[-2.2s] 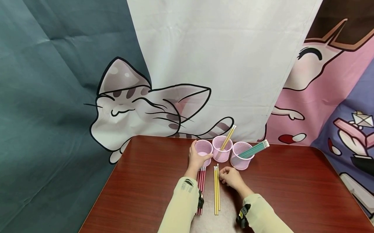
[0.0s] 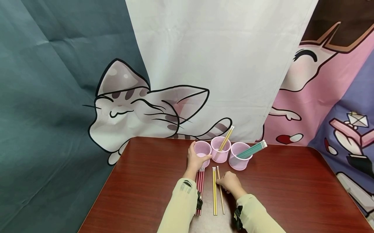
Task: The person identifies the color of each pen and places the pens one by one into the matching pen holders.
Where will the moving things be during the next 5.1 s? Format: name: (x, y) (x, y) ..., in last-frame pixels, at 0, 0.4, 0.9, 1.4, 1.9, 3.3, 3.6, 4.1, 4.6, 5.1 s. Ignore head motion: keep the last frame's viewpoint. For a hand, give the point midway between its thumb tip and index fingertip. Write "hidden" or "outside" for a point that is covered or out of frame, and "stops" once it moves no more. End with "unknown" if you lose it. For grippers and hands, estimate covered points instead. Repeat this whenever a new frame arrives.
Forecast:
yellow pencil: (221, 190) (222, 189) (222, 189) (222, 188) (222, 182) (227, 158) (227, 153) (228, 146) (230, 140) (231, 136)
right hand: (220, 185) (220, 184) (221, 183) (220, 180) (221, 175) (227, 149) (228, 144) (229, 138) (231, 131) (233, 128)

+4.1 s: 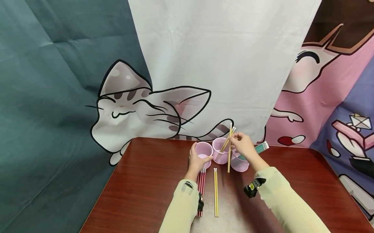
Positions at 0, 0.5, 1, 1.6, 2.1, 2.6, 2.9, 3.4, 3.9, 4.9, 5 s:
yellow pencil: (230, 148) (232, 141) (233, 137) (234, 131) (235, 136) (233, 141) (232, 142) (231, 143) (228, 141) stops
right hand: (231, 139) (233, 132) (235, 129) (239, 124) (239, 131) (238, 139) (237, 140) (236, 140) (236, 139) (220, 173) (220, 177)

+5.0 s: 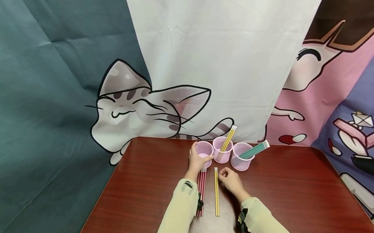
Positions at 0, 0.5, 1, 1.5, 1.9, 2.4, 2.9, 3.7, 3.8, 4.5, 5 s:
yellow pencil: (217, 192) (217, 192) (219, 192) (220, 192) (220, 192) (220, 192) (221, 192) (226, 189) (228, 187) (224, 180) (224, 172)
right hand: (220, 176) (218, 181) (219, 181) (221, 183) (222, 183) (221, 183) (221, 183) (224, 179) (224, 178) (223, 168) (225, 162)

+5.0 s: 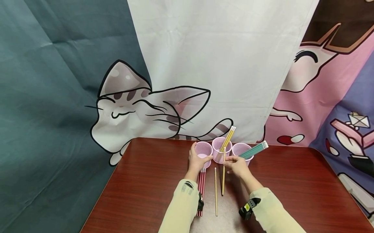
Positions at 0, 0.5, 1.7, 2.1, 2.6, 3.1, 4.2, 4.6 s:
yellow pencil: (224, 172) (225, 165) (230, 146) (232, 137) (235, 133) (233, 140) stops
right hand: (225, 162) (226, 156) (232, 138) (235, 131) (237, 129) (236, 135) (235, 139) (235, 139)

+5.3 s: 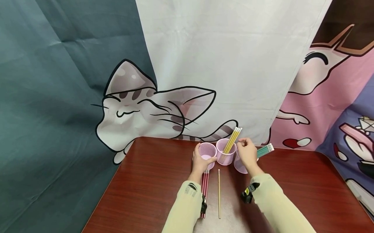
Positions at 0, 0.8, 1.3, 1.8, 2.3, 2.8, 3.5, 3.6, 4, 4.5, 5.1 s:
yellow pencil: (219, 194) (219, 194) (219, 194) (220, 193) (221, 193) (222, 191) (225, 174) (226, 171) (228, 164) (232, 151) (239, 136)
right hand: (239, 143) (223, 175) (220, 182) (220, 184) (220, 184) (220, 181) (225, 164) (226, 162) (229, 155) (235, 141) (242, 126)

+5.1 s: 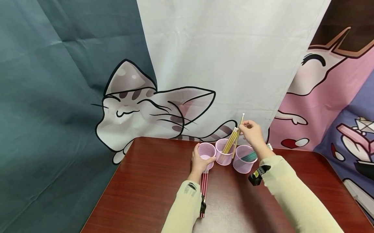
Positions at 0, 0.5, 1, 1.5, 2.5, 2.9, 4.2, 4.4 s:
yellow pencil: (238, 136) (240, 134) (236, 141) (234, 144) (229, 141) stops
right hand: (241, 126) (247, 128) (241, 137) (240, 141) (235, 137) (266, 149) (247, 153) (247, 154)

